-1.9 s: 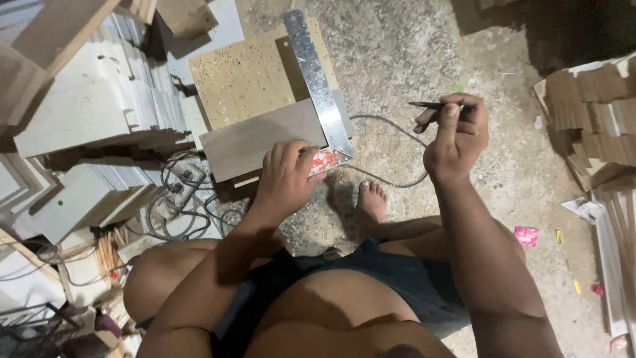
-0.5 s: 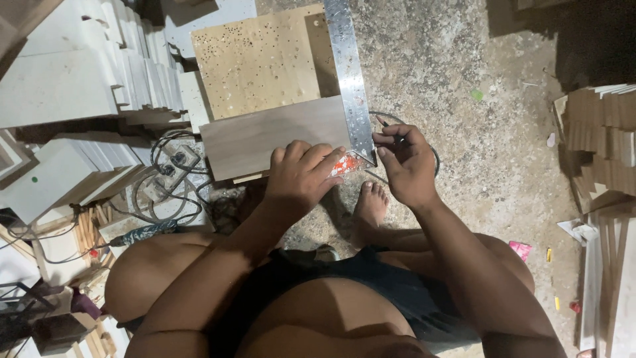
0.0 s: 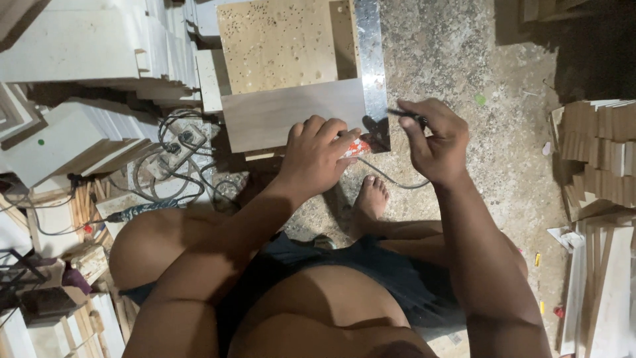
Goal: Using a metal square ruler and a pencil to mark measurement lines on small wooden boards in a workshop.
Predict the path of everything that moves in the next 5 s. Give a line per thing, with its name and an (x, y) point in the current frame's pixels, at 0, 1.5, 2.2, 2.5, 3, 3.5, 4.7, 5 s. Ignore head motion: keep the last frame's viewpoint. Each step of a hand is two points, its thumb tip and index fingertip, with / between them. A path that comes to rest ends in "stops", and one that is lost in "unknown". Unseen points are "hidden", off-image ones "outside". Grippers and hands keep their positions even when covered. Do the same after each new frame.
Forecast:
metal square ruler: (373, 80) (371, 70) (370, 67) (370, 72) (325, 103) (249, 117) (232, 106) (232, 107)
dark pencil: (407, 115) (380, 102) (375, 96) (408, 95) (361, 124) (316, 152) (304, 146) (304, 143)
left hand: (354, 160)/(355, 132) (354, 159)/(352, 134) (355, 156)/(350, 135) (354, 158)/(354, 134) (343, 174)/(331, 132) (237, 166)/(235, 149) (237, 134)/(232, 129) (236, 136)/(231, 132)
right hand: (398, 115)/(396, 103) (373, 100)/(367, 89) (371, 92)/(364, 86) (406, 91)/(393, 77) (342, 174)/(350, 152) (304, 179)/(305, 165) (293, 168)/(293, 159) (291, 167)/(294, 158)

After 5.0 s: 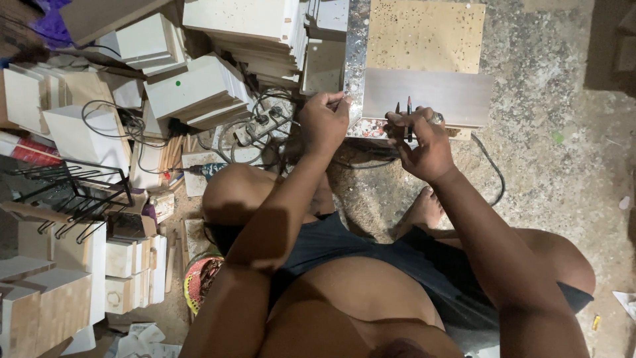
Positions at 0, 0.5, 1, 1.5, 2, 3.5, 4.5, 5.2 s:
metal square ruler: (355, 74) (355, 74) (355, 74) (355, 74) (354, 72) (354, 64) (368, 35) (333, 16)
dark pencil: (409, 117) (413, 115) (379, 96) (376, 101) (386, 82) (472, 75) (434, 63) (447, 4)
small grey-brown wooden board: (423, 96) (423, 96) (423, 96) (423, 96) (423, 96) (411, 96) (409, 95) (411, 38)
left hand: (349, 101)/(344, 97) (354, 98)/(343, 96) (354, 98)/(341, 98) (355, 96)/(342, 96) (354, 94)/(342, 96) (362, 101)/(339, 91) (381, 124)/(376, 95) (371, 110)/(364, 86)
right hand: (388, 139)/(397, 128) (403, 109)/(395, 102) (373, 92)/(372, 93) (366, 98)/(369, 99) (382, 82)/(375, 75) (447, 123)/(464, 75) (428, 129)/(428, 63) (422, 74)/(440, 1)

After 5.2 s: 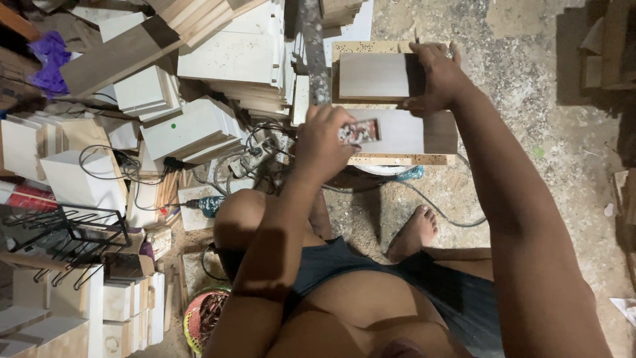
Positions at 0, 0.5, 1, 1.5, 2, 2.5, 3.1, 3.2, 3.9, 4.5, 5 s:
metal square ruler: (316, 65) (340, 95) (341, 108) (341, 108) (339, 108) (339, 106) (339, 109) (339, 108) (339, 107) (344, 110) (436, 116)
dark pencil: (419, 46) (384, 138) (386, 148) (386, 149) (385, 149) (372, 131) (365, 134) (364, 136) (367, 122) (361, 148) (444, 178)
small grey-brown wooden board: (390, 76) (405, 77) stops
left hand: (358, 146)/(350, 125) (361, 171)/(362, 147) (336, 140)/(330, 134) (334, 139)/(329, 133) (334, 138)/(329, 134) (333, 139)/(329, 135) (334, 139)/(331, 134) (336, 138)/(332, 134) (334, 138)/(330, 134) (332, 124)/(322, 120) (417, 189)/(421, 165)
right hand: (403, 108)/(413, 43) (377, 171)/(380, 143) (374, 169)/(380, 150) (371, 172)/(379, 154) (368, 173)/(378, 155) (363, 133)/(359, 132) (354, 137)/(350, 138) (354, 140)/(351, 140) (361, 119)/(354, 113) (354, 170)/(351, 151) (418, 181)/(445, 165)

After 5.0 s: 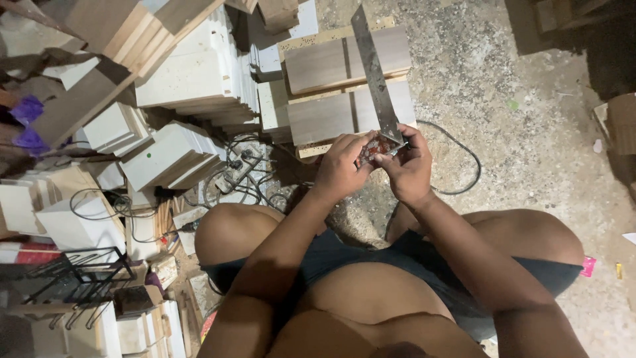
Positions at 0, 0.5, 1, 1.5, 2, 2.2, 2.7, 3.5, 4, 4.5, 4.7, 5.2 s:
metal square ruler: (377, 87) (394, 87) (400, 77) (400, 75) (396, 75) (395, 73) (396, 71) (394, 69) (394, 68) (400, 65) (355, 48) (144, 42)
dark pencil: (401, 145) (434, 116) (431, 114) (431, 115) (407, 114) (406, 113) (405, 114) (401, 95) (400, 93) (471, 60) (423, 88) (340, 86)
left hand: (377, 161)/(373, 137) (374, 154)/(377, 135) (386, 146)/(389, 125) (387, 147)/(390, 125) (381, 149)/(389, 128) (384, 148)/(389, 128) (382, 147)/(383, 133) (384, 148)/(386, 130) (383, 148)/(386, 131) (394, 141)/(390, 116) (354, 103)/(340, 82) (215, 106)/(193, 88)
right hand: (378, 154)/(399, 133) (410, 133)/(428, 113) (410, 129)/(426, 109) (414, 126)/(426, 108) (405, 113)/(401, 111) (406, 113)/(402, 111) (402, 114)/(402, 112) (401, 98)/(396, 89) (399, 96)/(393, 88) (471, 61)/(465, 51) (410, 100)/(410, 77) (350, 146)/(336, 94)

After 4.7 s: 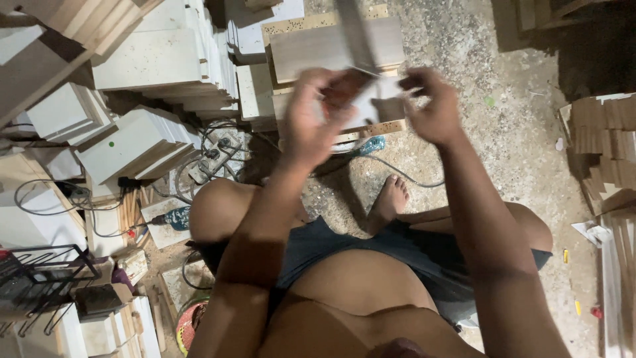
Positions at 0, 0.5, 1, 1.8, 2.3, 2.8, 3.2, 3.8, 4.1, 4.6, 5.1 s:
metal square ruler: (358, 45) (107, 23) (91, 9) (209, 159) (248, 211) (200, 201) (183, 111) (178, 69) (182, 57) (191, 45) (197, 138)
dark pencil: (417, 87) (330, 78) (362, 12) (321, 69) (333, 87) (210, 80) (201, 48) (172, 31) (180, 21) (196, 8) (222, 69)
small grey-brown wooden board: (343, 107) (335, 108) (362, 50) (356, 42) stops
left hand: (353, 106)/(339, 81) (198, 104)/(170, 80) (198, 95)/(160, 70) (288, 86)/(268, 83) (327, 140)/(322, 94) (251, 125)/(232, 74) (218, 81)/(200, 44) (203, 55)/(192, 36) (208, 39)/(200, 26) (223, 34)/(209, 12) (247, 116)/(233, 67)
right hand: (404, 98)/(406, 74) (338, 141)/(326, 86) (372, 86)/(358, 22) (311, 89)/(299, 64) (334, 119)/(328, 116) outside outside outside outside outside outside

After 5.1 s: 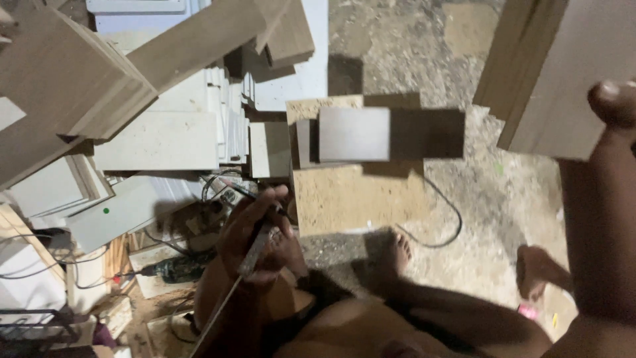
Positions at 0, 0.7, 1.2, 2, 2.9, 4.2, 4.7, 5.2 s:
metal square ruler: (231, 293) outside outside outside hidden (439, 249) (423, 188) (414, 174)
dark pencil: (260, 202) (257, 262) (242, 278) hidden (398, 209) (573, 324) (481, 235) (463, 208)
stack of small wooden boards: (561, 65) (418, 231) (368, 179) (336, 184) (356, 168) stops
left hand: (286, 263)/(272, 196) (287, 300)/(276, 251) (270, 312)/(264, 264) outside/(318, 289) (379, 258)/(411, 215) outside/(401, 346) (384, 292)/(378, 267) (381, 240)/(372, 217)
right hand: (612, 86)/(590, 34) (396, 276)/(405, 265) (344, 246)/(362, 240) (379, 223)/(365, 183) (503, 335)/(499, 324) (570, 332)/(580, 317) (489, 231)/(491, 223) (432, 229)/(448, 207)

